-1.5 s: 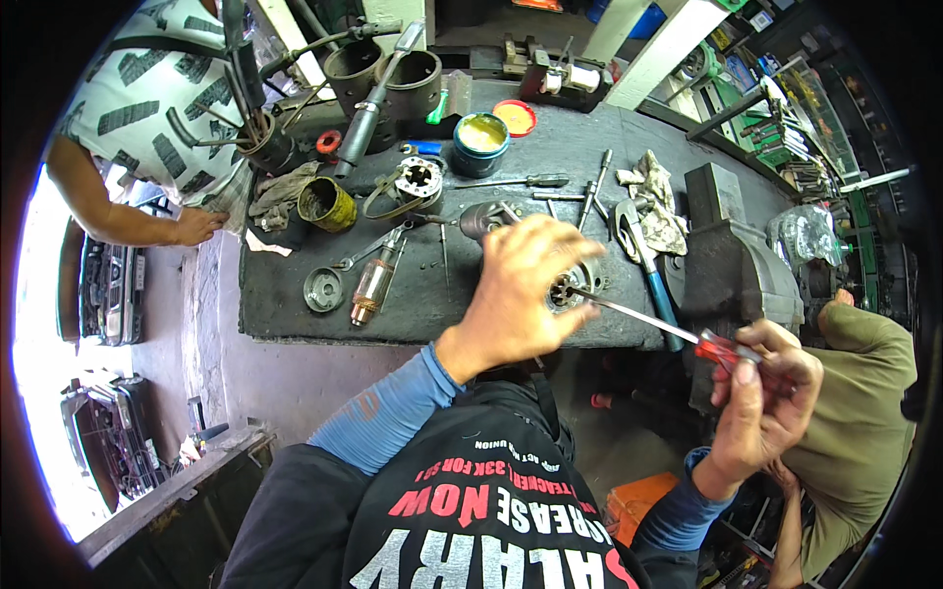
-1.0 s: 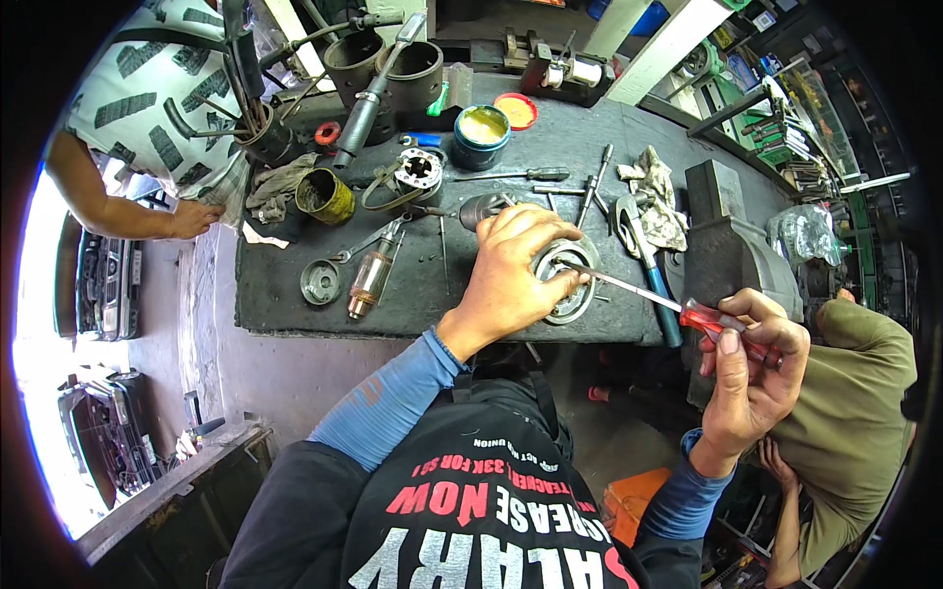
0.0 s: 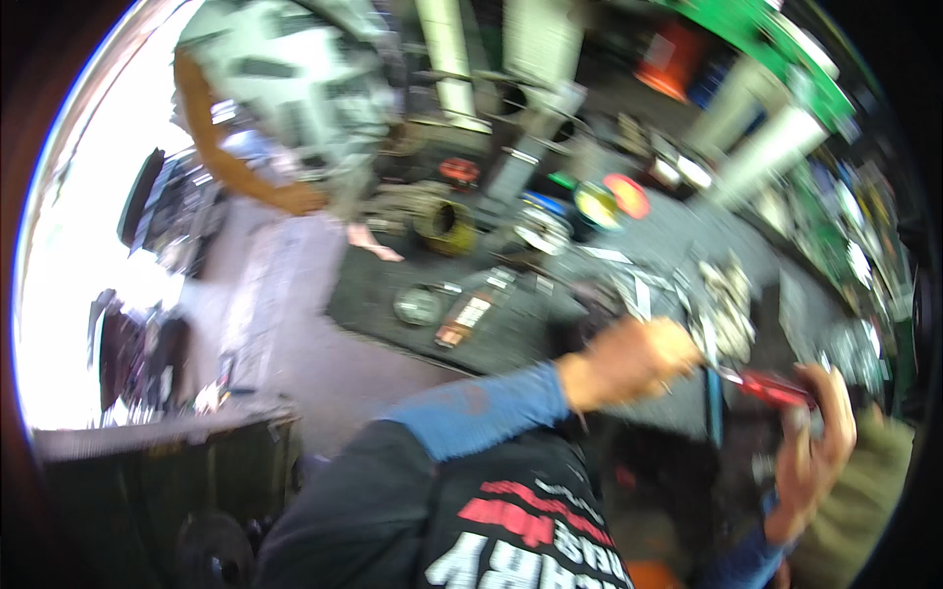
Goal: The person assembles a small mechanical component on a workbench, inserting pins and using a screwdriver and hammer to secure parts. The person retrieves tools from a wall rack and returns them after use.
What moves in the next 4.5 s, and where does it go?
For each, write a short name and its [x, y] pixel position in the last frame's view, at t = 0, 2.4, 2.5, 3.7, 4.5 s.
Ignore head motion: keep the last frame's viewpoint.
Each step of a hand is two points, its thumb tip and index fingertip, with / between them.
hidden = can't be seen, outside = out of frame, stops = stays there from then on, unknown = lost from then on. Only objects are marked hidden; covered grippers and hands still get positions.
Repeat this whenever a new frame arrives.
long red-handled screwdriver: [748, 381] [746, 389] [743, 390] [761, 369] [721, 372]
round metal starter motor housing: [619, 317] [646, 362] [647, 365] [640, 354] [628, 346]
left hand: [671, 373]/[689, 361] [656, 367]/[677, 355] [657, 368]/[680, 358] [628, 362]/[654, 360] [635, 379]/[653, 370]
right hand: [790, 395]/[807, 370] [763, 402]/[785, 380] [763, 401]/[780, 380] [818, 434]/[777, 413] [807, 421]/[763, 426]

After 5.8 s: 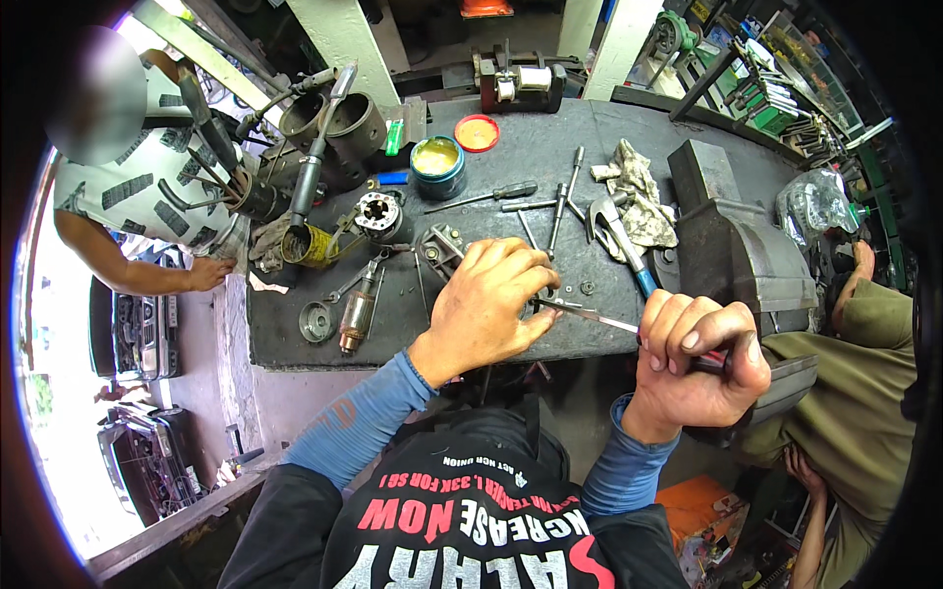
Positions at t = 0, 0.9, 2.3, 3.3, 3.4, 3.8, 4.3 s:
long red-handled screwdriver: [634, 328] [640, 331] [651, 324] [653, 332] [648, 330] [627, 302] [608, 299]
round metal starter motor housing: [479, 280] [473, 273] [495, 279] [494, 272] [493, 270] [518, 293] [514, 287]
left hand: [547, 316]/[552, 285] [539, 315]/[542, 299] [553, 315]/[582, 296] [553, 327]/[593, 299] [556, 326]/[594, 286] [529, 318]/[538, 243] [526, 313]/[529, 253]
right hand: [759, 347]/[694, 351] [734, 366]/[687, 275] [653, 376]/[693, 318] [677, 364]/[703, 327] [671, 357]/[707, 332] [688, 376]/[643, 369] [743, 382]/[657, 390]

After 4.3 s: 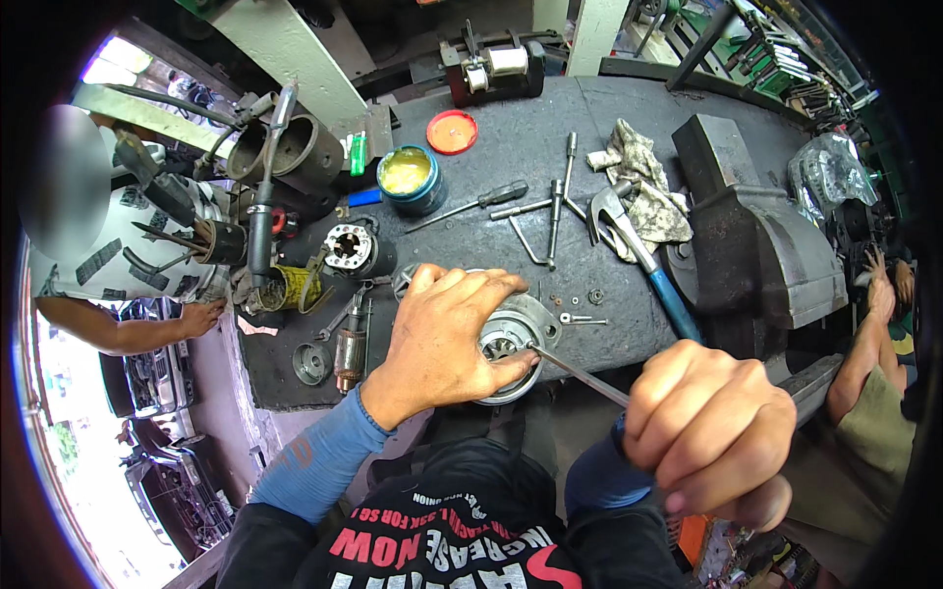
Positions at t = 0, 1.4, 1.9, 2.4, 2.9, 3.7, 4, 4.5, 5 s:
long red-handled screwdriver: [619, 398] [606, 494] [579, 491] [590, 503] [620, 509] [628, 506] [587, 483] [587, 480] [578, 490]
round metal starter motor housing: [505, 340] [498, 352] [498, 347] [478, 331] [476, 346] stops
left hand: [526, 355]/[522, 286] [516, 403]/[521, 303] [505, 396]/[513, 300] [531, 419]/[543, 363] [648, 488]/[672, 458] [621, 516]/[693, 456] [203, 160]/[205, 157] [217, 141]/[215, 139] [218, 146]/[219, 144]
right hand: [766, 530]/[670, 509] outside/[664, 566] [706, 584]/[638, 561] [599, 587]/[690, 481] [630, 514]/[654, 498] [649, 527]/[665, 496] [644, 526]/[637, 489] [636, 538]/[649, 492] [644, 543]/[629, 510]

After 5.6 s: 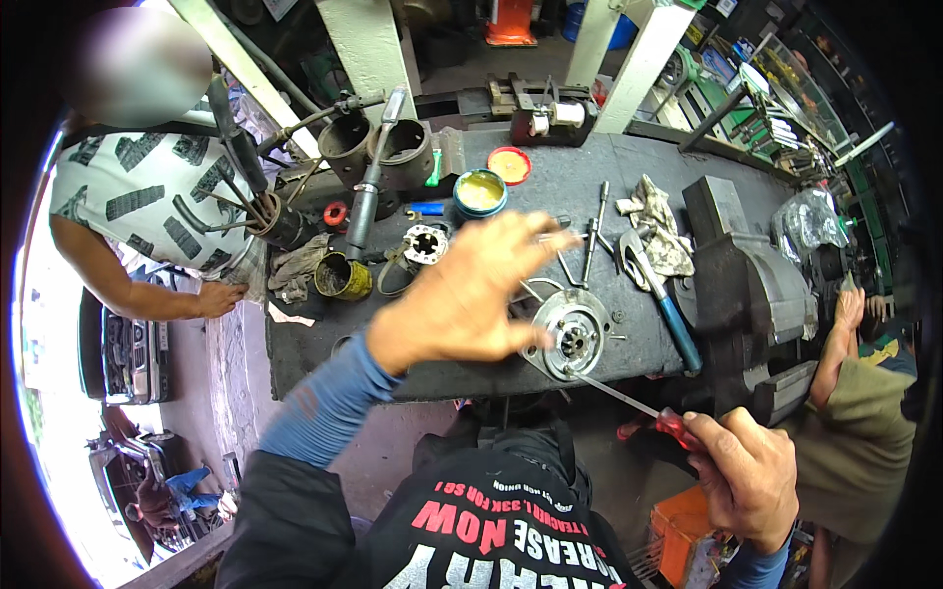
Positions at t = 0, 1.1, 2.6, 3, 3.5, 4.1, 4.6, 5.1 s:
long red-handled screwdriver: [659, 418] [652, 408] [687, 394] [664, 269] [649, 219] [649, 219] hidden hidden
round metal starter motor housing: [564, 333] [566, 335] [568, 337] [559, 329] [551, 318] hidden hidden hidden
left hand: [542, 334]/[566, 231] [562, 380]/[602, 297] [554, 385]/[593, 287] [550, 381]/[568, 280] [544, 368]/[560, 268] [642, 495]/[684, 464] [601, 544]/[612, 532] [634, 588]/[637, 582]
right hand: [698, 465]/[693, 422] [753, 439]/[705, 444] [748, 477]/[709, 476] [624, 213]/[641, 203] [624, 298]/[640, 265] [511, 584]/[505, 583] outside outside

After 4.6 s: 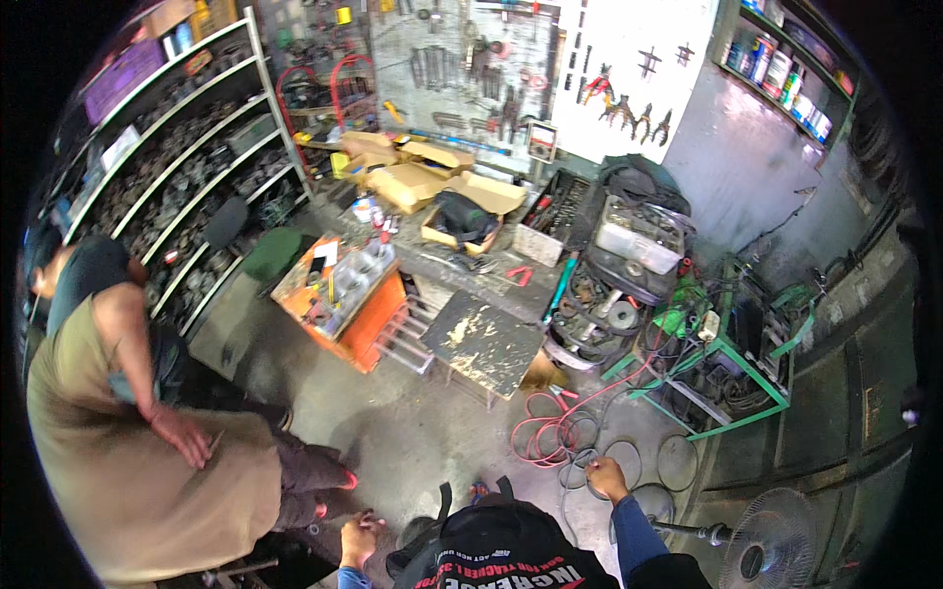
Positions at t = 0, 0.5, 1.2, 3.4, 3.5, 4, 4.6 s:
red-handled impact driver with metal cap: hidden [546, 204] [546, 204] [562, 231] [558, 233] [509, 275] [386, 385]
left hand: [383, 522]/[371, 512] [408, 389]/[404, 382] [436, 388]/[431, 391] [453, 484]/[455, 488] [461, 497]/[461, 501] [434, 474]/[432, 481] [404, 402]/[385, 367]
right hand: [586, 467]/[588, 469] [602, 307]/[606, 302] [531, 248]/[528, 253] [564, 237]/[561, 226] [563, 239]/[564, 229] [562, 222]/[570, 216] [395, 405]/[405, 391]

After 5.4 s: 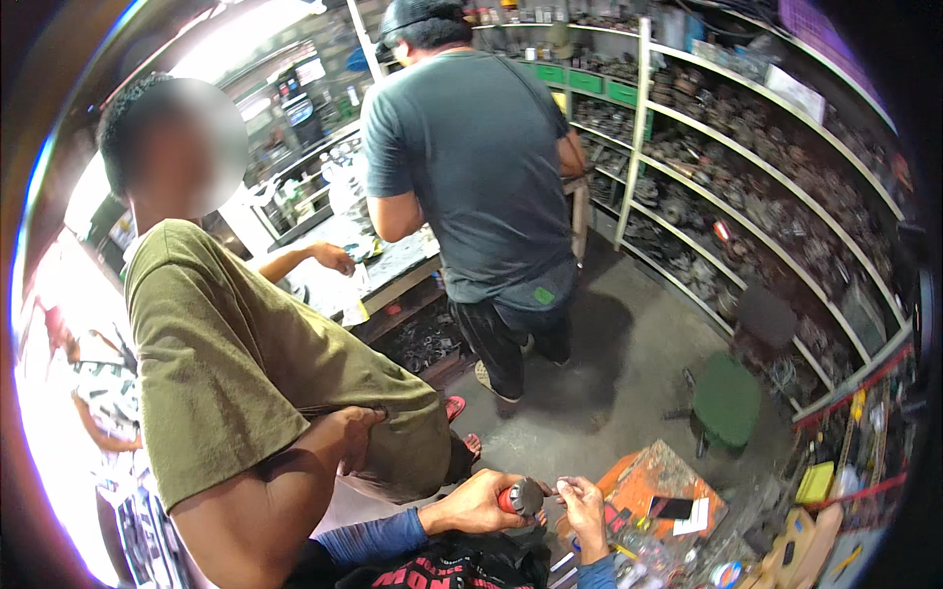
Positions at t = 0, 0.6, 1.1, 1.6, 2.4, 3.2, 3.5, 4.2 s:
red-handled impact driver with metal cap: [519, 498] [531, 411] [509, 422] [590, 392] [634, 318] [690, 337] [674, 329] [587, 422]
small metal driver bit: [553, 490] [587, 405] [701, 308] [655, 209] [578, 170] hidden hidden hidden
left hand: [527, 524]/[542, 497] [543, 425]/[536, 406] [517, 426]/[505, 431] [600, 393]/[598, 408] [644, 310]/[647, 317] [685, 335]/[693, 340] [664, 314]/[673, 326] [569, 405]/[566, 412]
right hand: [560, 484]/[557, 482] [583, 400]/[580, 400] [694, 305]/[692, 310] [651, 207]/[647, 209] [580, 166]/[575, 171] [470, 216]/[468, 222] [493, 193]/[486, 195] [575, 321]/[567, 324]

